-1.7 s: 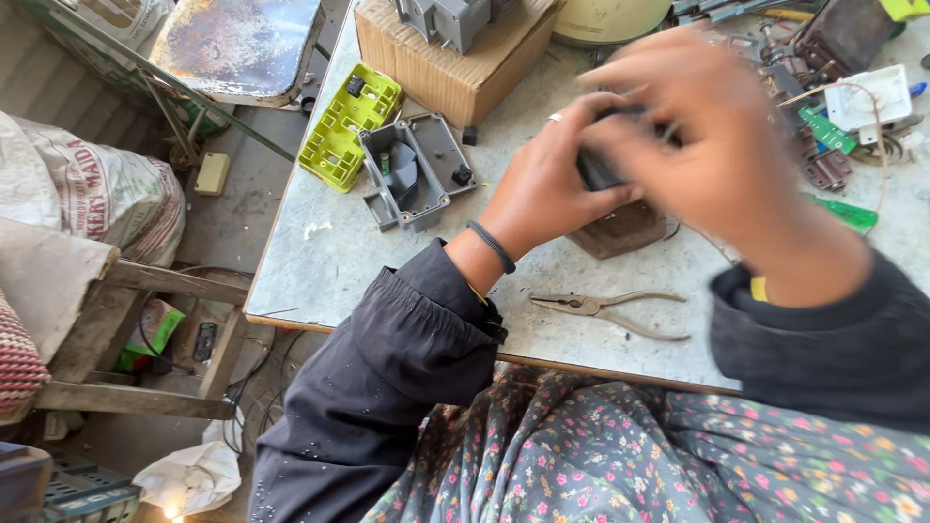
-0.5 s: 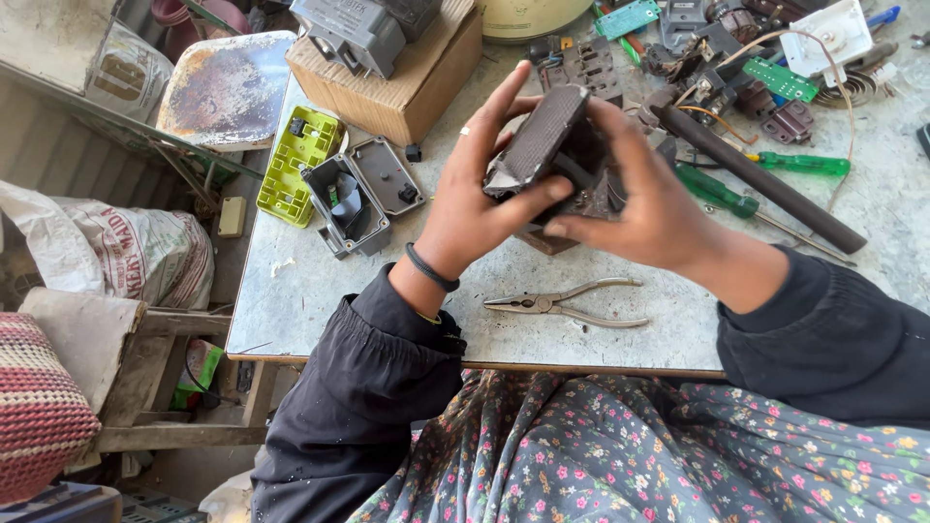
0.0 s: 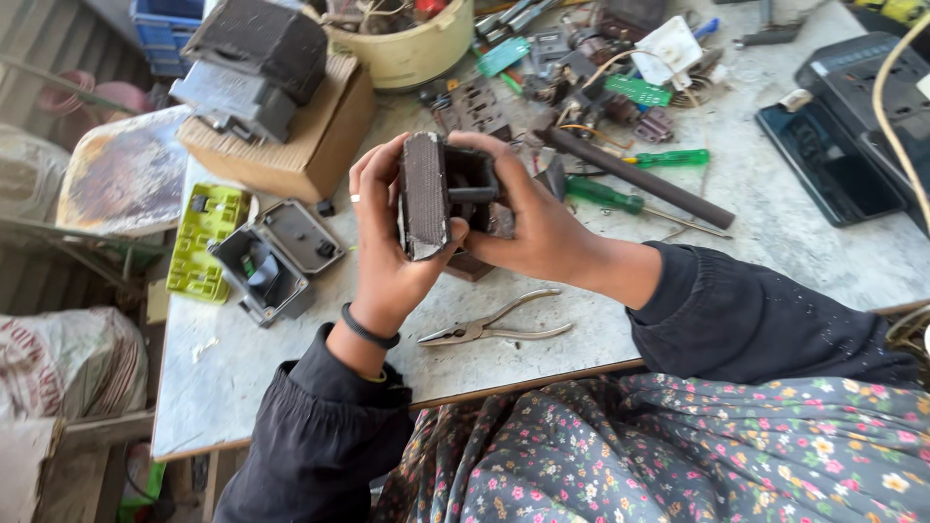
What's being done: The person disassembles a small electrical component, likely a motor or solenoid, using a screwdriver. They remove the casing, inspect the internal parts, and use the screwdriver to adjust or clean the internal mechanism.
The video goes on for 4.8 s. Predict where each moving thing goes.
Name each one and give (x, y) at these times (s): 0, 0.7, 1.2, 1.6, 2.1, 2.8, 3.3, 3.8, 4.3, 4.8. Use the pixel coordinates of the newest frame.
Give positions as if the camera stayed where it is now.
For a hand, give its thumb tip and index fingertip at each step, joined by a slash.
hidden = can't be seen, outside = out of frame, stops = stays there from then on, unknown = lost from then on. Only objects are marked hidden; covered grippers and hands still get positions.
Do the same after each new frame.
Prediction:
black front panel with speaker frame: (426, 196) (428, 198) (443, 209) (438, 203) (386, 185) (434, 212) (442, 216) stops
black plastic rear casing: (482, 189) (483, 200) (499, 205) (497, 195) (509, 164) (545, 138) (548, 126) (519, 151) (517, 152) (511, 155)
round speaker magnet: hidden hidden hidden hidden (419, 181) (430, 190) (424, 195) (433, 196) stops
left hand: (468, 221)/(400, 142) (467, 234)/(405, 138) (493, 270)/(410, 142) (456, 242)/(426, 129) (393, 209)/(350, 117) (410, 204)/(380, 147) (416, 227)/(409, 164) (425, 219)/(412, 162) (422, 214)/(409, 162) (419, 212)/(414, 173)
right hand: (458, 240)/(458, 140) (459, 254)/(456, 150) (485, 248)/(483, 144) (496, 236)/(474, 145) (533, 169)/(531, 101) (575, 120)/(582, 77) (565, 126)/(569, 89) (544, 142)/(531, 120) (543, 146)/(526, 126) (545, 149)/(521, 130)

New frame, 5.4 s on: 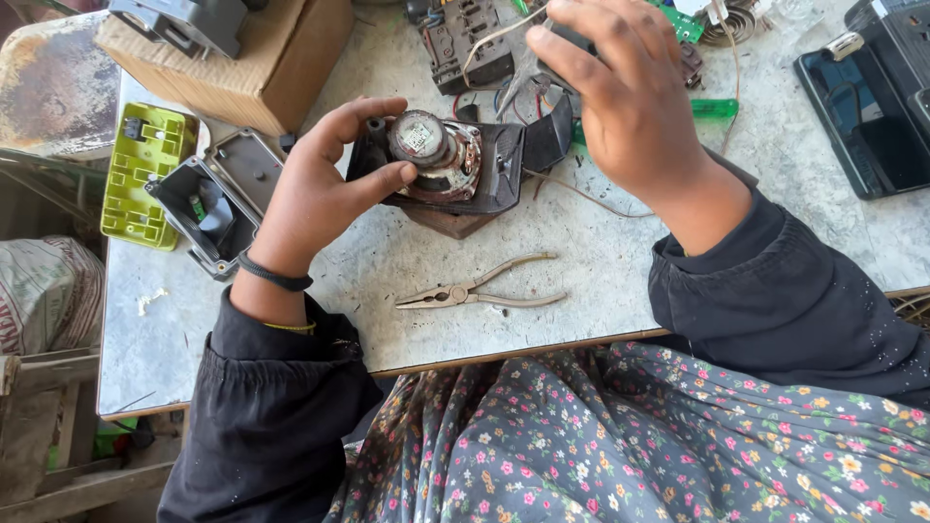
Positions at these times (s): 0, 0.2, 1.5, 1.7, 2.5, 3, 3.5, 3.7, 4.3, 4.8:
black front panel with speaker frame: (436, 163) (436, 161) (431, 159) (445, 167) (447, 177) (457, 191) (478, 165) (478, 173) (470, 175) (467, 164)
round speaker magnet: (417, 138) (418, 133) (412, 133) (429, 144) (449, 164) (465, 171) (501, 136) (502, 144) (493, 151) (495, 148)
left hand: (415, 174)/(403, 105) (411, 174)/(400, 107) (404, 164)/(394, 102) (409, 166)/(406, 117) (412, 180)/(403, 110) (424, 184)/(425, 149) (446, 207)/(423, 87) (454, 229)/(428, 102) (455, 235)/(426, 108) (459, 237)/(418, 90)
right hand: (600, 62)/(538, 38) (587, 74)/(529, 46) (546, 108)/(525, 86) (544, 103)/(530, 79) (468, 208)/(462, 127) (468, 204)/(461, 145) (501, 162)/(503, 107) (505, 167)/(506, 105) (483, 192)/(486, 112) (485, 189)/(495, 114)

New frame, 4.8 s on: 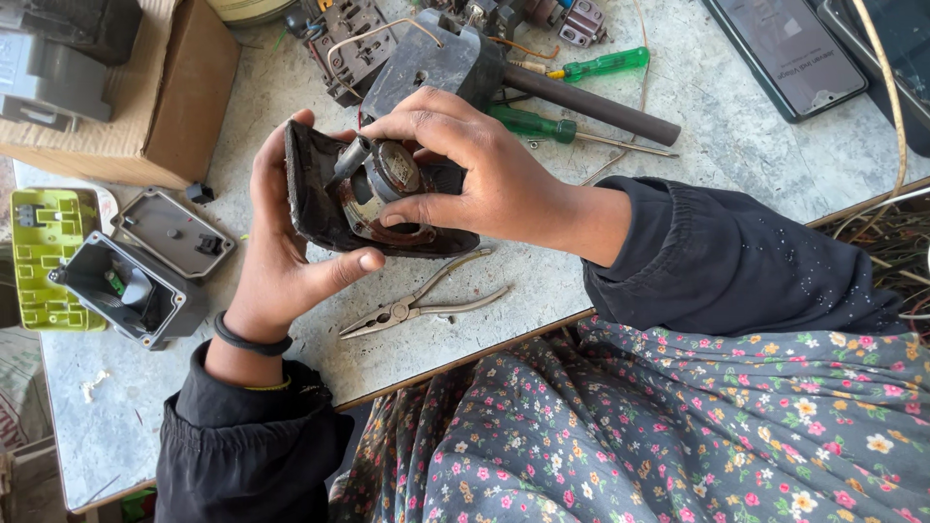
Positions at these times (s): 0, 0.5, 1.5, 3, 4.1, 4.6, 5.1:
black front panel with speaker frame: (366, 196) (361, 195) (350, 200) (312, 188) (311, 205) (314, 199) (329, 209)
round speaker magnet: (392, 170) (389, 176) (389, 187) (367, 181) (378, 170) (361, 188) (382, 149)
left hand: (383, 272)/(293, 126) (390, 265)/(290, 118) (378, 269)/(290, 119) (375, 263)/(242, 121) (362, 262)/(244, 138) (368, 259)/(247, 136) (369, 264)/(255, 145)
right hand: (391, 219)/(375, 138) (391, 224)/(369, 140) (411, 232)/(357, 155) (375, 222)/(331, 133) (401, 186)/(365, 138) (384, 224)/(346, 161) (386, 123)/(361, 119)

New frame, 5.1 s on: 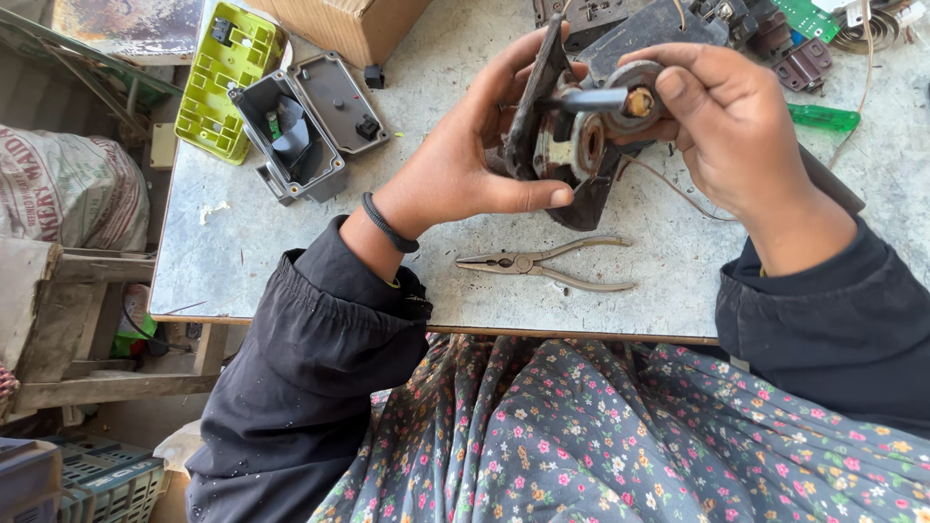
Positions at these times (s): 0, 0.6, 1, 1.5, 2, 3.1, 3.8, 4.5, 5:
black front panel with speaker frame: (559, 134) (546, 118) (562, 125) (537, 108) (560, 122) (470, 94) (442, 76) (449, 78) (453, 68)
round speaker magnet: (636, 102) (623, 112) (615, 120) (583, 102) (596, 148) (514, 99) (462, 52) (473, 57) (481, 55)
large green screwdriver: (784, 176) (784, 176) (784, 176) (784, 176) (784, 176) (784, 176) (784, 176) (710, 143) (901, 38)
left hand: (558, 202)/(536, 42) (559, 195)/(517, 31) (566, 219)/(539, 35) (530, 153)/(503, 25) (552, 227)/(539, 29) (436, 70)/(502, 31) (340, 18)/(472, 6) (340, 26)/(473, 6) (352, 13)/outside
right hand: (669, 78)/(627, 65) (635, 135)/(633, 70) (610, 157)/(641, 95) (644, 137)/(644, 81) (628, 157)/(647, 93) (617, 133)/(631, 70) (707, 84)/(726, 78) (698, 166)/(725, 142) (866, 55)/(882, 40)

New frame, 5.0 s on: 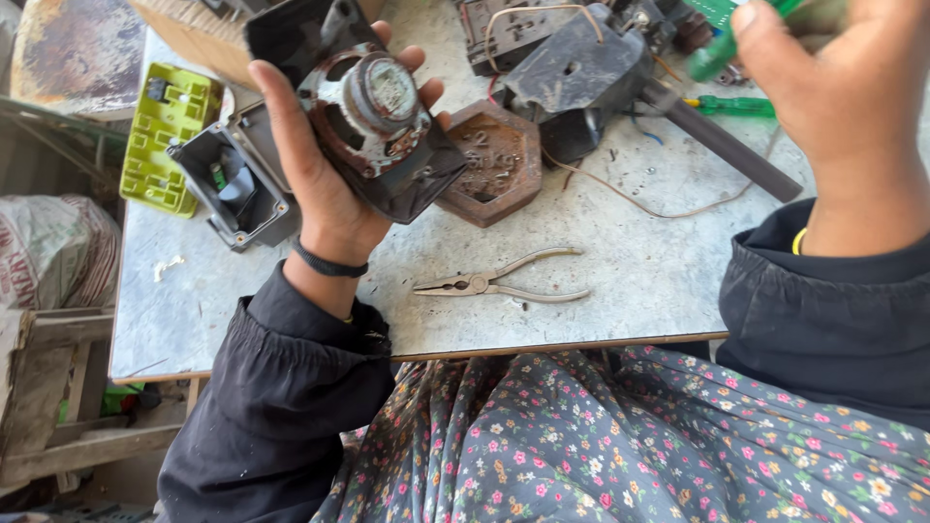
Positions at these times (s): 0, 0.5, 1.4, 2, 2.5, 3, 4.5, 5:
black front panel with speaker frame: (360, 109) (362, 101) (347, 102) (359, 120) (371, 129) (383, 134) (423, 135) (411, 127)
round speaker magnet: (385, 93) (391, 92) (372, 89) (395, 124) (414, 136) (430, 144) (466, 160) (453, 147)
large green screwdriver: (741, 32) (690, 162) (671, 172) stops
small green screwdriver with yellow collar: (724, 105) (768, 72) (831, 24) (535, 175) (537, 177) (537, 180) (564, 186) (567, 179)
left hand: (243, 75)/(375, 32) (250, 65)/(384, 36) (224, 69)/(365, 25) (239, 106)/(381, 39) (265, 115)/(396, 49) (300, 123)/(389, 56) (360, 142)/(444, 72) (344, 128)/(424, 60)
right hand: (750, 42)/(763, 26) (678, 176)/(685, 145) (809, 44)/(842, 20) (555, 195)/(532, 169) (556, 197)/(530, 184) (551, 200)/(527, 180) (544, 215)/(530, 180) (544, 208)/(528, 163)

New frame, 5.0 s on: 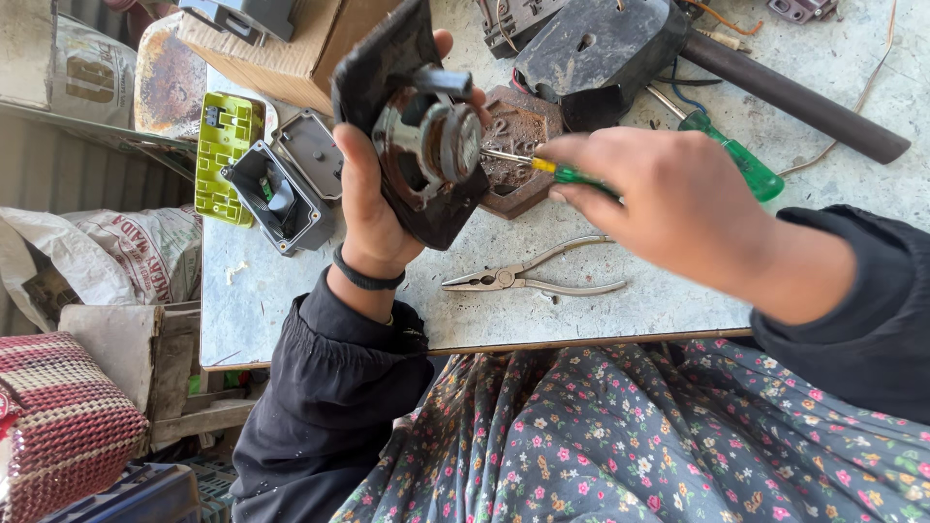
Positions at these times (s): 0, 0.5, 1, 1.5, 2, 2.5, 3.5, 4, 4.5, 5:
black front panel with speaker frame: (411, 128) (416, 129) (406, 131) (412, 137) (407, 137) (405, 134) (432, 149) (439, 140) (432, 138) (424, 129)
round speaker magnet: (458, 142) (464, 137) (450, 138) (456, 145) (456, 155) (451, 154) (481, 176) (486, 170) (479, 166) (467, 149)
small green screwdriver with yellow collar: (567, 173) (563, 150) (582, 161) (576, 180) (572, 185) (572, 182) (568, 186) (582, 168) (583, 161) (564, 162)
left hand: (334, 144)/(424, 51) (351, 134)/(421, 49) (311, 128)/(431, 59) (315, 135)/(437, 60) (316, 158)/(436, 60) (311, 158)/(430, 58) (382, 212)/(455, 66) (376, 197)/(453, 66) (369, 183)/(434, 63) (346, 159)/(423, 58)
right hand: (567, 196)/(547, 148) (582, 176)/(548, 139) (591, 183)/(570, 142) (591, 185)/(563, 181) (597, 181)/(555, 184) (598, 178)/(558, 184) (576, 196)/(555, 170) (584, 192)/(556, 151) (602, 193)/(566, 149) (600, 190)/(573, 147)

